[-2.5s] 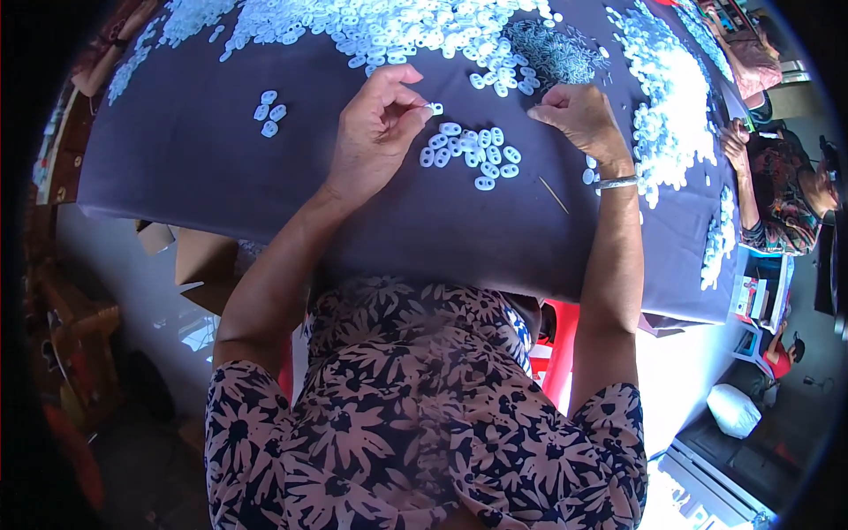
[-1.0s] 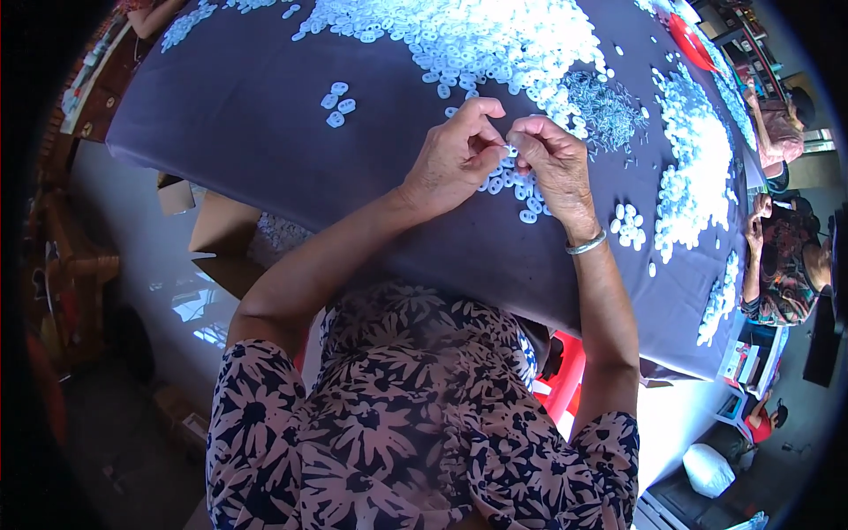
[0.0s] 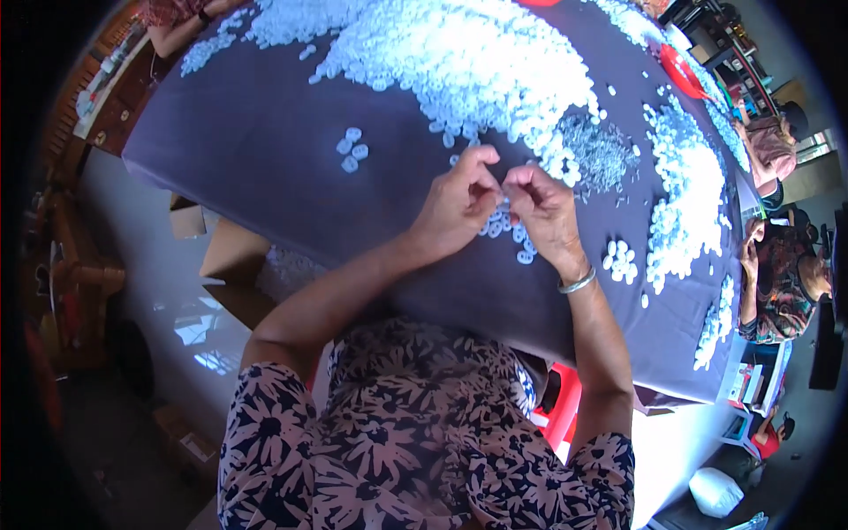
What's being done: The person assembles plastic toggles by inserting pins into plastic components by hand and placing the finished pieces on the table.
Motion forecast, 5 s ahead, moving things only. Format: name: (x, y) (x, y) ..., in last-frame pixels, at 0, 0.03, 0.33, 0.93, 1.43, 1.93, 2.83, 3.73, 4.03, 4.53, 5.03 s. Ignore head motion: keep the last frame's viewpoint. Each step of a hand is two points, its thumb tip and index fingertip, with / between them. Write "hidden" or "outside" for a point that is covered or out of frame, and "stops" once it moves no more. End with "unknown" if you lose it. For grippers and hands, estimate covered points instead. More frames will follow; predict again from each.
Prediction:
small white plastic toggle insert: (505, 200) (503, 202) (504, 200) (503, 189) (502, 179) (438, 132) (450, 138) (512, 176) (513, 179) stops
left hand: (496, 197)/(493, 161) (496, 197)/(494, 162) (495, 195)/(493, 162) (491, 191)/(487, 164) (492, 179)/(485, 155) (437, 134)/(425, 121) (442, 140)/(428, 123) (504, 174)/(500, 149) (501, 177)/(500, 153) stops
right hand: (508, 186)/(505, 188) (509, 187)/(506, 190) (509, 184)/(508, 187) (506, 183)/(504, 187) (531, 169)/(517, 168) (529, 173)/(525, 167) (474, 141)/(473, 139) (525, 164)/(520, 162) (518, 164)/(513, 163) (513, 168)/(511, 167) (508, 172)/(510, 171)

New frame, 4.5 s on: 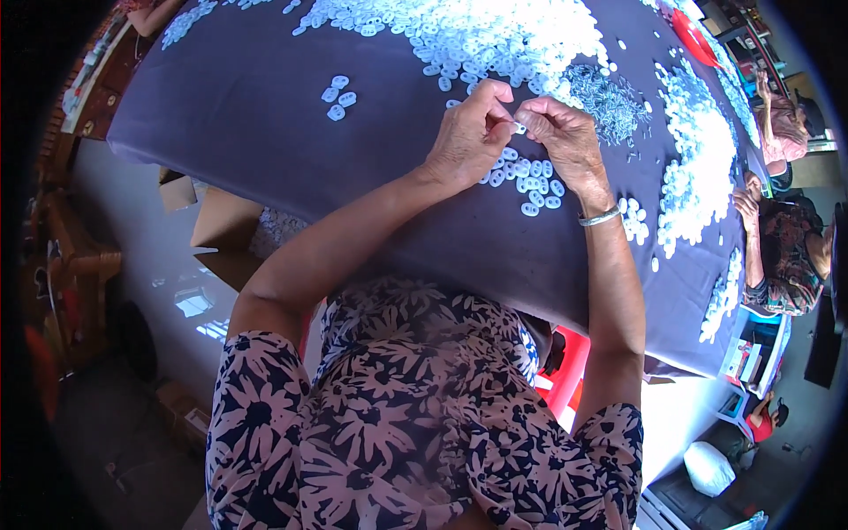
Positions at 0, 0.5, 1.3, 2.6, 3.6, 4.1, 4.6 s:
white oval two-hole toggle shell: hidden (517, 120) (525, 105) (536, 113) (525, 117) (522, 115) (522, 110)
right hand: (520, 114)/(516, 114) (513, 119)/(516, 118) (522, 104)/(521, 121) (542, 110)/(535, 100) (523, 113)/(519, 113) stops

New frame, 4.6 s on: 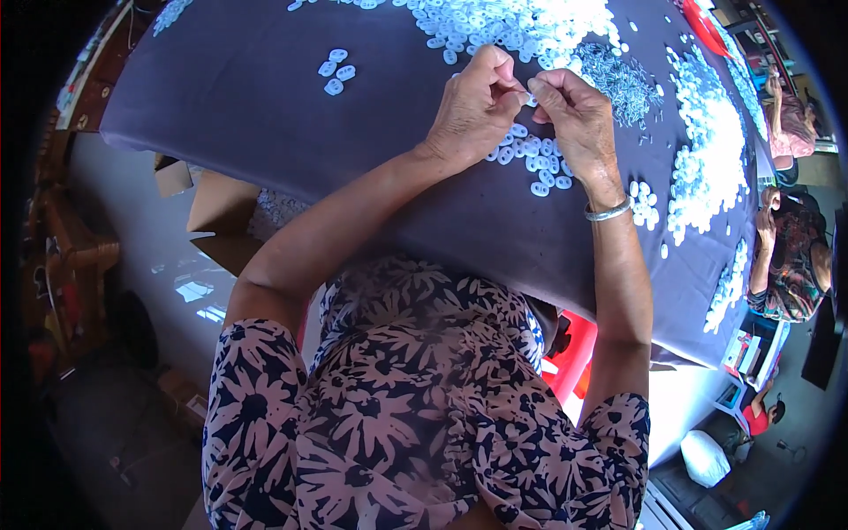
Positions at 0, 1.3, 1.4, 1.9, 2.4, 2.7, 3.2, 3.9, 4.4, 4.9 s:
small white plastic toggle insert: (530, 101) (484, 62) (481, 63) (499, 66) (503, 69) (503, 69) (504, 71) (505, 71) (518, 87) (532, 114)
white oval two-hole toggle shell: (534, 86) hidden hidden (542, 124) (539, 129) (539, 126) (575, 141) hidden hidden hidden
white oval two-hole toggle shell: hidden hidden hidden hidden hidden hidden (529, 140) (527, 141) (542, 115) (541, 89)
tiny metal spring pin: hidden hidden hidden hidden (503, 58) (504, 58) (504, 60) (505, 60) (519, 76) (536, 105)
left hand: (518, 94)/(506, 76) (482, 57)/(467, 47) (483, 49)/(465, 40) (486, 67)/(473, 53) (496, 68)/(482, 59) (492, 69)/(479, 55) (492, 66)/(481, 53) (493, 68)/(481, 55) (505, 86)/(493, 71) (523, 112)/(514, 93)
right hand: (534, 83)/(530, 85) (543, 133)/(543, 127) (522, 142)/(528, 133) (562, 101)/(562, 92) (537, 133)/(542, 118) (544, 132)/(547, 123) (577, 134)/(575, 130) (529, 140)/(534, 133) (540, 111)/(540, 106) (548, 88)/(543, 79)

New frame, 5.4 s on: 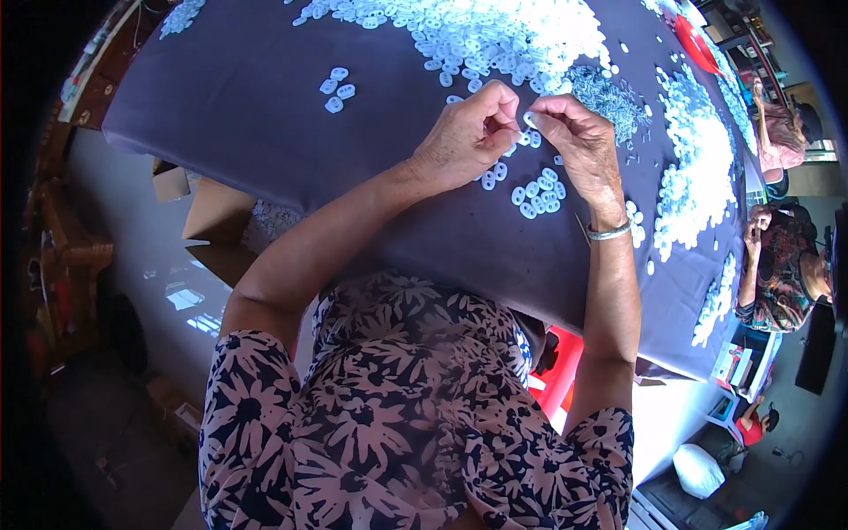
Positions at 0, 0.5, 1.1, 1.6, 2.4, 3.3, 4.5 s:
white oval two-hole toggle shell: (530, 119) (531, 120) (526, 127) (528, 136) (520, 137) (524, 137) (524, 158)
left hand: (513, 136)/(509, 118) (514, 136)/(511, 117) (513, 133)/(507, 117) (516, 139)/(516, 121) (512, 135)/(517, 117) (517, 136)/(515, 127) (520, 148)/(512, 148)
right hand: (534, 120)/(533, 111) (537, 118)/(532, 111) (522, 140)/(524, 120) (520, 148)/(525, 124) (517, 151)/(520, 125) (504, 156)/(521, 123) (503, 167)/(523, 152)

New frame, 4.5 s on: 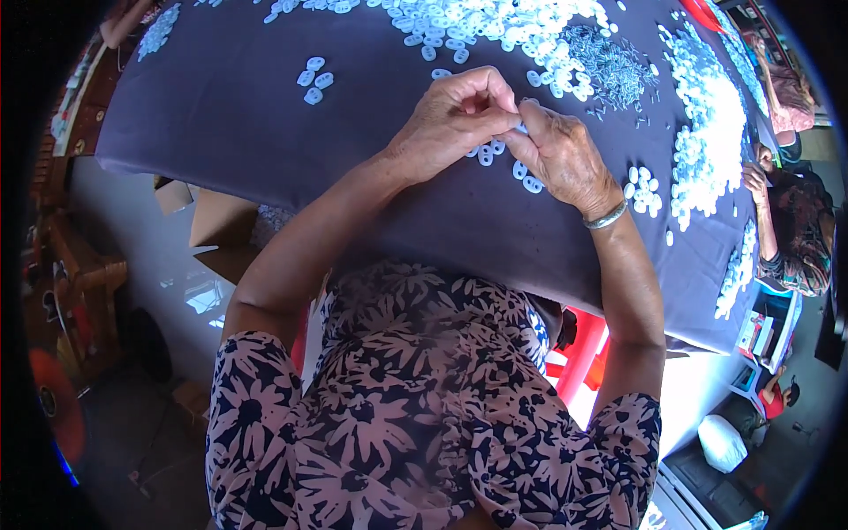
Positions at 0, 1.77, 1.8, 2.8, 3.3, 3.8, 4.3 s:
white oval two-hole toggle shell: (521, 129) hidden hidden (250, 87) stops
left hand: (517, 118)/(508, 119) (300, 58)/(294, 56) (299, 55)/(293, 54) (323, 56)/(329, 30) (501, 90)/(514, 65) (495, 81)/(505, 57) (488, 45)/(474, 94)
right hand: (502, 140)/(522, 122) (621, 71)/(619, 118) (624, 72)/(622, 119) (539, 109)/(538, 95) (539, 115)/(545, 103) (560, 99)/(557, 92) (549, 101)/(546, 90)

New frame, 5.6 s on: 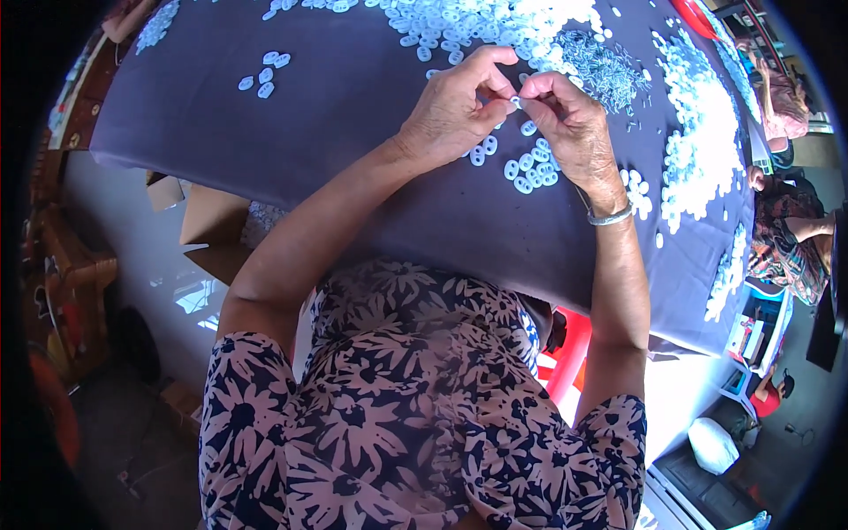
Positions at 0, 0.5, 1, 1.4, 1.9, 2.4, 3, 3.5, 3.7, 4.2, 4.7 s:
small white plastic toggle insert: (515, 102) (516, 95) (514, 97) (501, 86) (494, 77) (496, 80) (497, 79) (500, 82) (500, 84) (499, 88) (502, 93)
left hand: (509, 105)/(518, 61) (511, 99)/(511, 56) (509, 103)/(508, 66) (493, 87)/(488, 54) (485, 78)/(484, 43) (486, 80)/(485, 45) (487, 81)/(488, 44) (493, 84)/(496, 49) (491, 83)/(496, 52) (492, 88)/(496, 62) (495, 93)/(502, 72)
right hand: (527, 103)/(525, 94) (524, 102)/(522, 99) (527, 104)/(521, 104) (628, 83)/(627, 79) (585, 115)/(587, 108) (585, 115)/(586, 110) (587, 93)/(585, 96) (586, 103)/(583, 99) (582, 99)/(578, 92) (580, 103)/(576, 99) (586, 90)/(589, 100)

